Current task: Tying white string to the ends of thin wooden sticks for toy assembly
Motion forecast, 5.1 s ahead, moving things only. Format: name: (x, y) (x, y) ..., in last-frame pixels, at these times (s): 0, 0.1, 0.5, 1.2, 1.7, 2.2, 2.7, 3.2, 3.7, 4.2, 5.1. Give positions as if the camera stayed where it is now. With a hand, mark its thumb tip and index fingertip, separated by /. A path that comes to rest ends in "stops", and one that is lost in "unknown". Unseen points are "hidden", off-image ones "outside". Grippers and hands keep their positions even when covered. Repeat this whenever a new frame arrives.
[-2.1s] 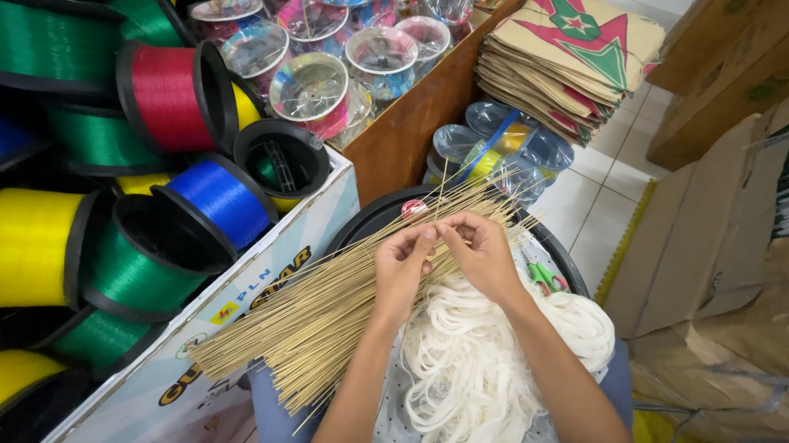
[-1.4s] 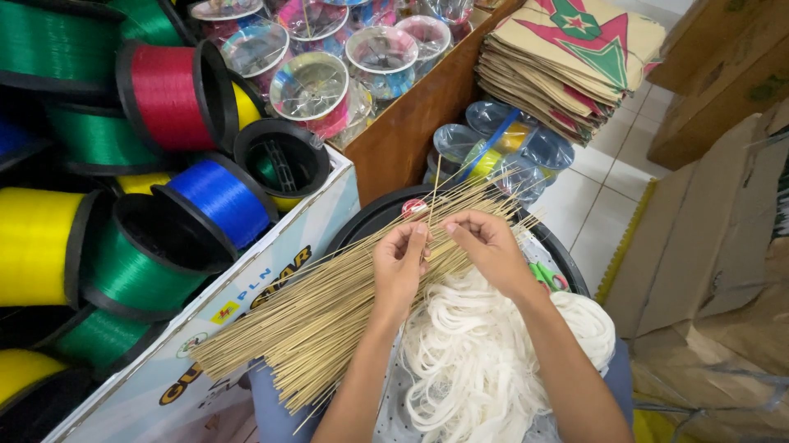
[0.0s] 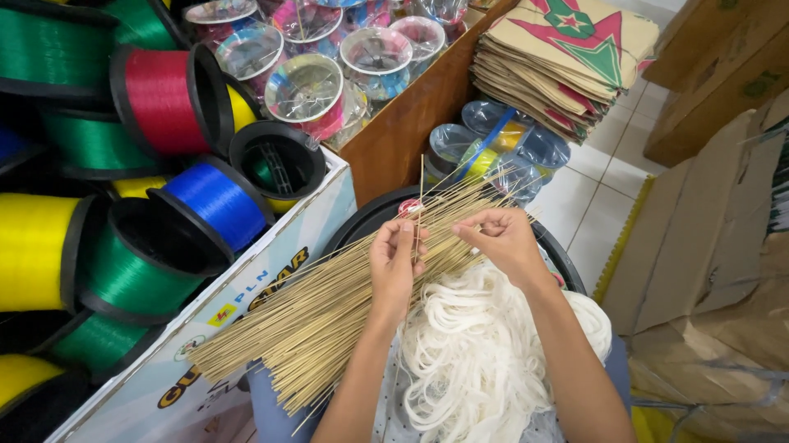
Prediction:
thin wooden stick: (418, 234) (416, 234) (415, 235) (415, 232) (423, 228) (436, 227) (428, 229) (424, 227) (431, 228) (418, 227) (459, 250)
left hand: (408, 224)/(418, 225) (405, 224)/(416, 225) (397, 224)/(408, 225) (419, 237)/(417, 222) (425, 232)/(425, 217) (440, 237)/(438, 222) (431, 234)/(427, 218) (428, 233)/(422, 219) (432, 237)/(429, 222) (419, 233)/(420, 219) (460, 259)/(461, 246)
right hand: (453, 235)/(456, 227) (453, 237)/(455, 231) (458, 230)/(460, 225) (458, 223)/(463, 218) (439, 232)/(445, 191) (447, 219)/(437, 215) (441, 231)/(439, 222) (483, 212)/(479, 196) (442, 228)/(438, 222) (476, 221)/(473, 225) (515, 189)/(514, 177)

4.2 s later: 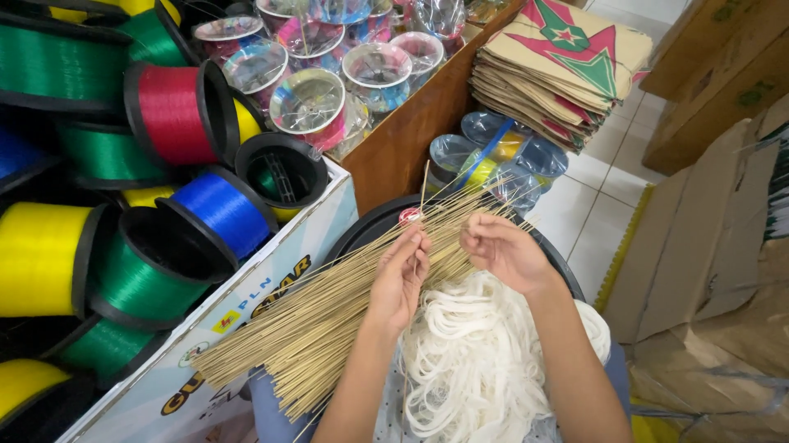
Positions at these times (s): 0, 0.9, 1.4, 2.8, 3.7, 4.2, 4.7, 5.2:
thin wooden stick: (418, 234) (458, 257) (467, 261) (403, 241) (411, 238) (415, 240) (406, 240) (423, 246)
left hand: (419, 240)/(420, 226) (459, 265)/(461, 253) (465, 267)/(465, 256) (404, 237)/(405, 223) (414, 240)/(410, 226) (418, 240)/(416, 227) (408, 238)/(407, 225) (424, 246)/(424, 233)
right hand: (474, 228)/(472, 231) (513, 197)/(511, 185) (485, 209)/(493, 200) (468, 252)/(449, 251) (489, 236)/(486, 235) (459, 236)/(447, 203) (464, 239)/(451, 227) (519, 243)/(512, 245)

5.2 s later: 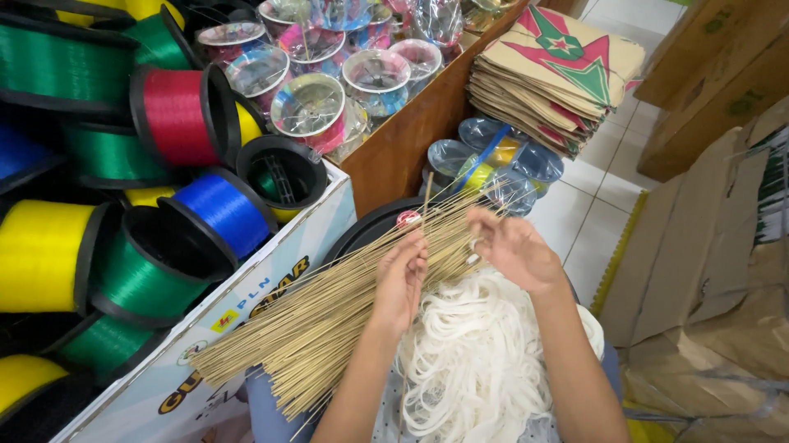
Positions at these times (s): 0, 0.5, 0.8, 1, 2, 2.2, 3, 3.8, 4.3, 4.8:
thin wooden stick: (420, 246) (450, 254) (451, 255) (441, 250) (444, 252) (448, 254) (464, 258) (436, 247) (407, 242) (404, 239)
left hand: (422, 246)/(422, 233) (453, 261)/(453, 248) (453, 262)/(454, 250) (440, 258)/(442, 246) (444, 259)/(446, 246) (451, 261)/(453, 248) (463, 266)/(465, 255) (440, 252)/(441, 240) (409, 240)/(410, 228) (406, 237)/(406, 223)
right hand: (515, 243)/(508, 246) (535, 193)/(531, 189) (544, 191)/(539, 191) (520, 202)/(515, 206) (550, 192)/(541, 187) (509, 199)/(509, 190) (488, 206)/(502, 201) (473, 217)/(476, 204) (460, 251)/(460, 262) (483, 259)/(487, 264)

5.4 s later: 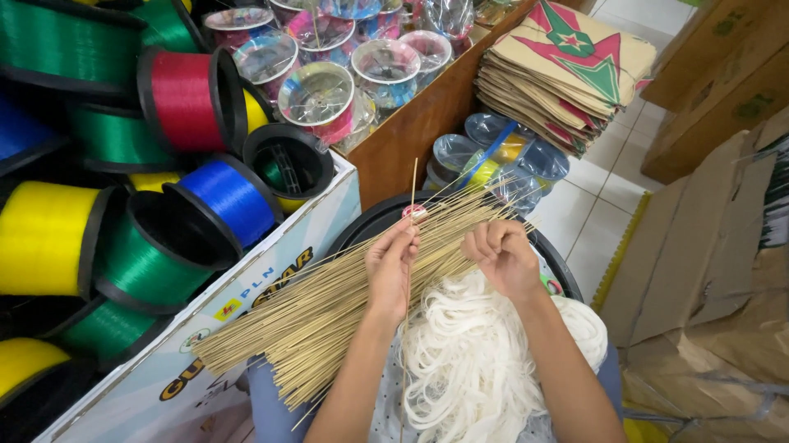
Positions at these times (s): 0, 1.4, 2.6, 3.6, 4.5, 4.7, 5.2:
thin wooden stick: (409, 234) (424, 238) (461, 254) (457, 252) (410, 235) (415, 236) (422, 238)
left hand: (414, 232)/(411, 218) (429, 238)/(425, 225) (466, 261)/(465, 249) (462, 256)/(462, 246) (413, 231)/(411, 218) (420, 233)/(416, 222) (428, 237)/(422, 224)
right hand: (496, 253)/(503, 257) (445, 248)/(437, 245) (533, 191)/(532, 183) (486, 208)/(496, 203) (484, 244)/(492, 254) (487, 235)/(498, 247) (500, 229)/(512, 237)

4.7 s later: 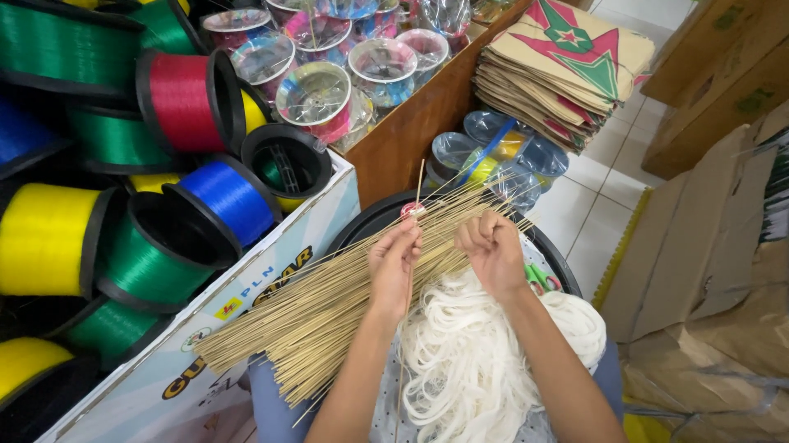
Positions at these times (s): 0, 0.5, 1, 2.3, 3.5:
right hand: (485, 232)/(495, 243) (498, 226)/(509, 233) (501, 217)/(502, 222) (465, 211)/(461, 212) (489, 201)/(471, 200)

